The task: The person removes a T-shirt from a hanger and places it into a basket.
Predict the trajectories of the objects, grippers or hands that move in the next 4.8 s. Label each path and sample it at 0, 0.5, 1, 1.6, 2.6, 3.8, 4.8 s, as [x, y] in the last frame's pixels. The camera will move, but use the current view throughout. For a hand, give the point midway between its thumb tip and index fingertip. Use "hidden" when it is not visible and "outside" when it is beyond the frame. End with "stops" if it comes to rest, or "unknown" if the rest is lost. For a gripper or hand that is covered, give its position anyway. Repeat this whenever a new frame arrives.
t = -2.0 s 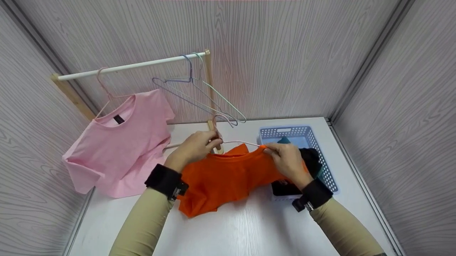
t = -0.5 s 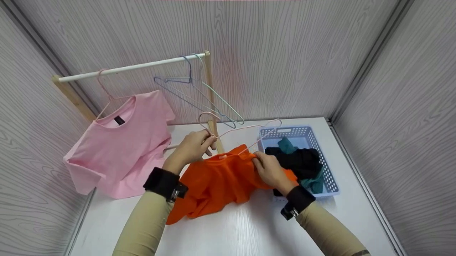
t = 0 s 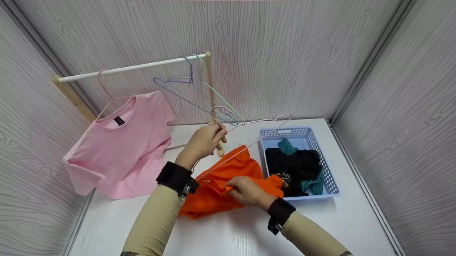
orange T-shirt: [228, 185] [222, 199] [222, 199] [222, 199] [222, 199] [221, 198] [229, 198]
pink wire hanger: [234, 139] [216, 149] [171, 157] [176, 136] [182, 106] [181, 100] [181, 100]
left hand: [223, 131] [202, 139] [166, 154] [173, 111] [179, 87] [189, 172] [189, 174]
right hand: [222, 186] [245, 188] [262, 182] [261, 183] [265, 185] [226, 197] [240, 180]

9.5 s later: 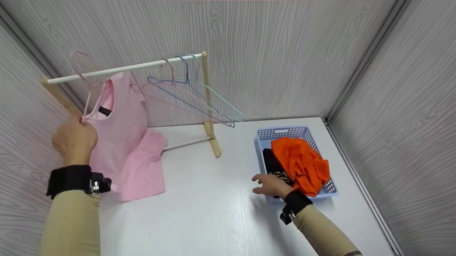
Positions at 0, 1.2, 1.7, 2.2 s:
pink T-shirt: [123, 142] [115, 162] [127, 168] [174, 164]
pink wire hanger: [95, 95] [90, 119] [133, 137] [182, 134]
left hand: [81, 118] [62, 137] [97, 138] [150, 130]
right hand: [249, 183] [248, 186] [249, 186] [251, 155]

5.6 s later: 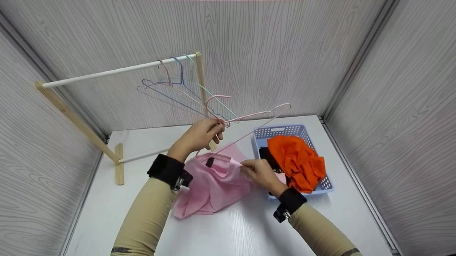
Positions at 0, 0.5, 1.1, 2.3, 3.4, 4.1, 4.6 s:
pink T-shirt: [216, 183] [220, 183] [225, 183] [221, 198] stops
pink wire hanger: [232, 132] [231, 124] [225, 115] [158, 149] [163, 103] [158, 103] [158, 103]
left hand: [221, 126] [223, 119] [217, 110] [150, 144] [156, 86] [157, 127] [176, 171]
right hand: [236, 164] [222, 185] [230, 199] [250, 185] [253, 186] [243, 185] [223, 201]

